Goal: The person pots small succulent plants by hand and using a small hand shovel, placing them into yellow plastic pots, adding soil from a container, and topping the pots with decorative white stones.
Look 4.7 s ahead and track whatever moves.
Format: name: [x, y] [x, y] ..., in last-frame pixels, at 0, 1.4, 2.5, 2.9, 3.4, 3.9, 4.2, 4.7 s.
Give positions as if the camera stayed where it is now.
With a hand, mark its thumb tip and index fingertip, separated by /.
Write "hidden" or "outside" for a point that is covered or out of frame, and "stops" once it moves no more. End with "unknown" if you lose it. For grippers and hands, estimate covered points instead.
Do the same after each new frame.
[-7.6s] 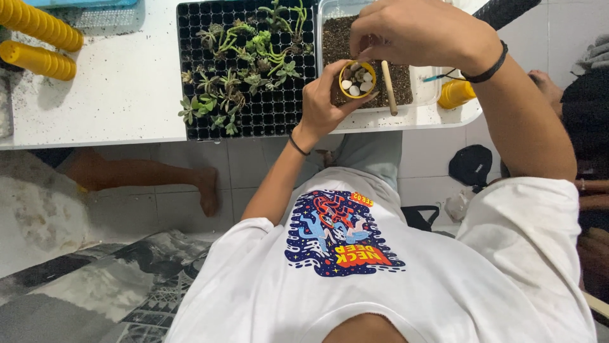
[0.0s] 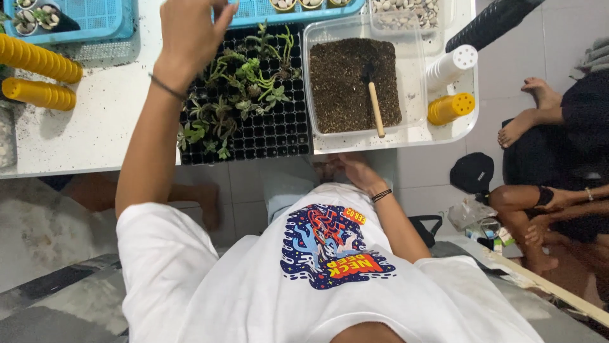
empty yellow plastic pot: [460, 105] [460, 105] hidden hidden hidden [415, 73] [314, 73] [321, 88]
right hand: [342, 158]/[328, 161] [457, 136]/[461, 131] [433, 106]/[474, 91] [437, 103]/[471, 88] [443, 105]/[466, 89] [437, 108]/[470, 96] [438, 107]/[472, 94] [438, 144]/[473, 134]

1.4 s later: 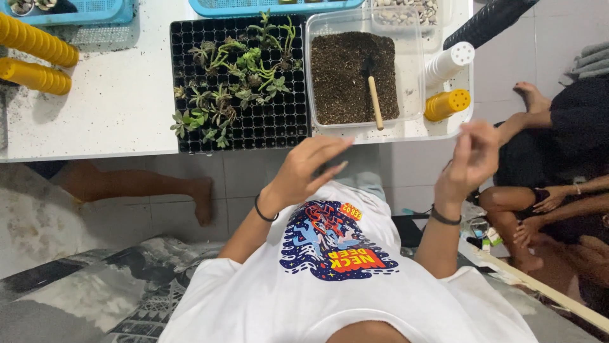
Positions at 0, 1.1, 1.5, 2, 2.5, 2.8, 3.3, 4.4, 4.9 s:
empty yellow plastic pot: [455, 101] hidden hidden hidden [424, 68] [321, 66] [327, 82] [335, 111] [343, 109]
left hand: [343, 165]/[354, 139] [465, 104]/[480, 96] [470, 102]/[479, 101] [487, 90]/[487, 97] [415, 85]/[421, 48] [314, 91]/[325, 54] [322, 103]/[324, 72] [346, 124]/[334, 95] [353, 125]/[339, 98]
right hand: [461, 134]/[465, 129] [436, 104]/[477, 90] [440, 102]/[474, 87] [446, 103]/[469, 88] [439, 106]/[472, 95] [440, 105]/[474, 94] [440, 142]/[476, 133] [300, 142]/[303, 134] [311, 139]/[313, 133]

